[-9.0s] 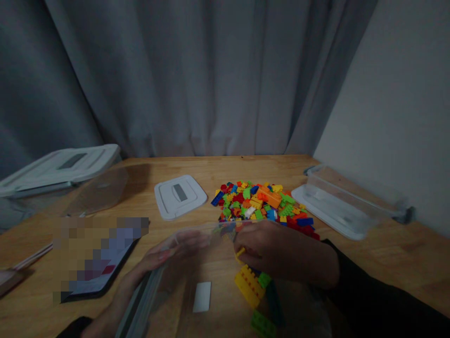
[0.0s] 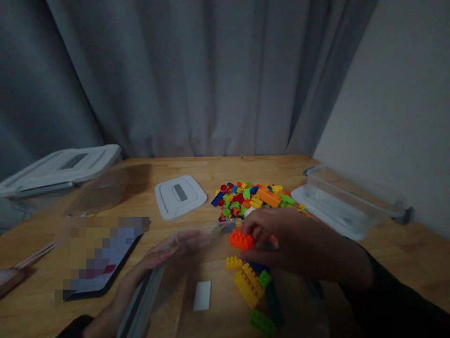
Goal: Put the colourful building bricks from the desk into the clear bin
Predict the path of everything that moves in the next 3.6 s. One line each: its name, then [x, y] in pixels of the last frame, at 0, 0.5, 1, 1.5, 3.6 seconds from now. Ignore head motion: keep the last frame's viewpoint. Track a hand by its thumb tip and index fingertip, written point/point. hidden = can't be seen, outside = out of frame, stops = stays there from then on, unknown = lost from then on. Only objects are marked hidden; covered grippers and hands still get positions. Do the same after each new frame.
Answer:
orange rectangular brick: [242, 240] [236, 289] [235, 298] [239, 298] [239, 303]
right hand: [248, 257]/[247, 239] [246, 296]/[244, 289] [245, 306]/[241, 295] [247, 295]/[248, 296] [261, 208]/[259, 203]

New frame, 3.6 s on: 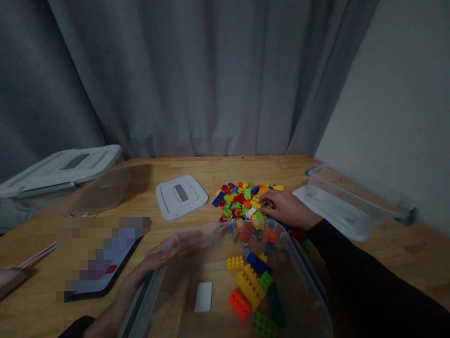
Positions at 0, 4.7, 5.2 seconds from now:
small yellow brick: hidden [242, 283] [241, 295]
right hand: [262, 208]/[260, 203] [247, 288]/[246, 286] [248, 299]/[248, 290]

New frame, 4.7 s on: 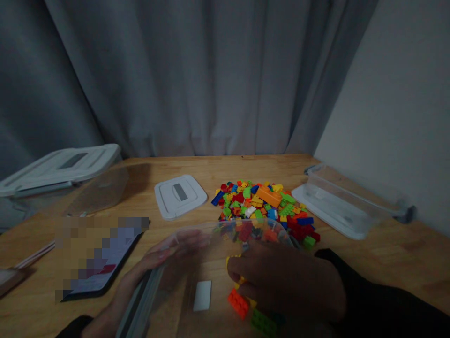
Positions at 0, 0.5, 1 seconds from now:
small yellow brick: [240, 281] [240, 293] [241, 298]
right hand: [246, 286]/[244, 284] [247, 297]/[246, 288] [248, 295]/[246, 284]

